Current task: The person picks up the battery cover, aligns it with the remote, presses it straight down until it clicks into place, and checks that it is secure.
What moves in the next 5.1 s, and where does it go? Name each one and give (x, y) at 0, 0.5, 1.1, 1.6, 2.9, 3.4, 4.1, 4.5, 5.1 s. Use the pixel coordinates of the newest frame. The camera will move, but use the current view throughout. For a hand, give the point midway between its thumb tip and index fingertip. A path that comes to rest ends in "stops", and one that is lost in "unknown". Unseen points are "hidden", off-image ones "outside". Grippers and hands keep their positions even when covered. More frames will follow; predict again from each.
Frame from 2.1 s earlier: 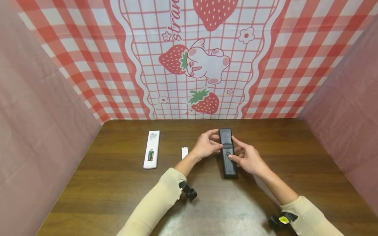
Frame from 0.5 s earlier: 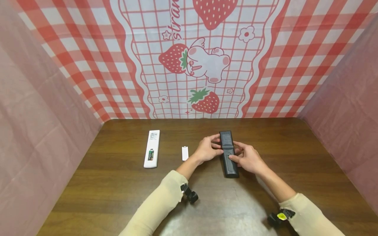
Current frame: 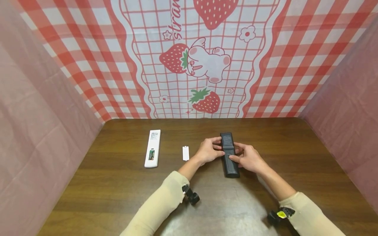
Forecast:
left hand: (226, 145) (228, 147) (227, 148) (227, 147) (217, 139) (213, 137) (205, 137) (200, 137) (192, 135)
right hand: (234, 150) (235, 150) (234, 151) (235, 151) (237, 141) (236, 140) (233, 141) (231, 141) (228, 142)

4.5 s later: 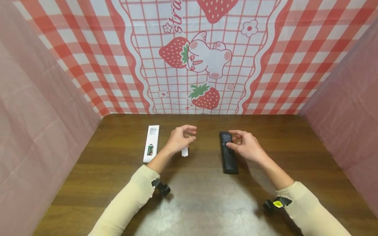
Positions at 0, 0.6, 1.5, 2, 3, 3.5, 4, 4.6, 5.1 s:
left hand: (199, 133) (192, 132) (179, 130) (175, 130) (165, 130) (159, 130) (157, 129) stops
right hand: (230, 138) (227, 138) (216, 139) (210, 139) (202, 140) (196, 141) (192, 142) (190, 141) (187, 142)

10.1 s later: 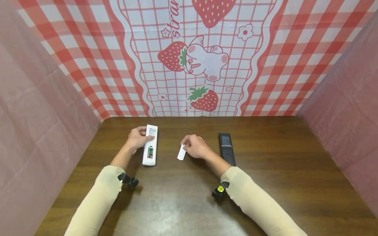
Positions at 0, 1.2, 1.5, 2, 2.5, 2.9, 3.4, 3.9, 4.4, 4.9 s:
white remote control: (150, 145) (153, 140) (154, 139) (154, 137) (156, 136) (157, 135) (159, 134) (163, 134) (165, 134) (169, 134)
white battery cover: (181, 153) (182, 149) (183, 149) (186, 146) (189, 143) (189, 142) (191, 141) (196, 141) (202, 140) (207, 140)
left hand: (155, 133) (157, 127) (157, 126) (157, 123) (159, 122) (160, 122) (162, 120) (166, 120) (167, 120) (172, 120)
right hand: (186, 146) (187, 143) (188, 143) (190, 140) (194, 138) (195, 137) (196, 135) (201, 136) (208, 135) (213, 134)

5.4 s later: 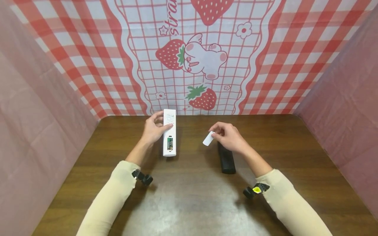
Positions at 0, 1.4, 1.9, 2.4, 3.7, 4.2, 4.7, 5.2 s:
white remote control: (169, 132) (177, 132) (181, 133) (183, 133) (192, 135) stops
white battery cover: (209, 138) (209, 139) (207, 140) (206, 140) (199, 143) (197, 145) (195, 148) (195, 148)
left hand: (172, 119) (180, 118) (183, 119) (185, 119) (195, 120) stops
right hand: (214, 133) (215, 134) (214, 134) (212, 135) (205, 137) (202, 139) (200, 141) (199, 141)

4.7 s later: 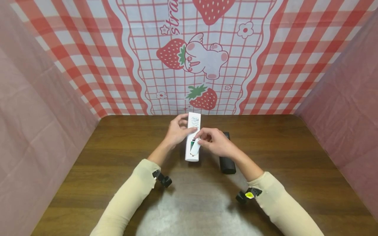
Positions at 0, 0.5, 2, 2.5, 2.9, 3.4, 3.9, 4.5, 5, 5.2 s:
right hand: (200, 141) (199, 141) (197, 141) (199, 140) (201, 138) (203, 131) stops

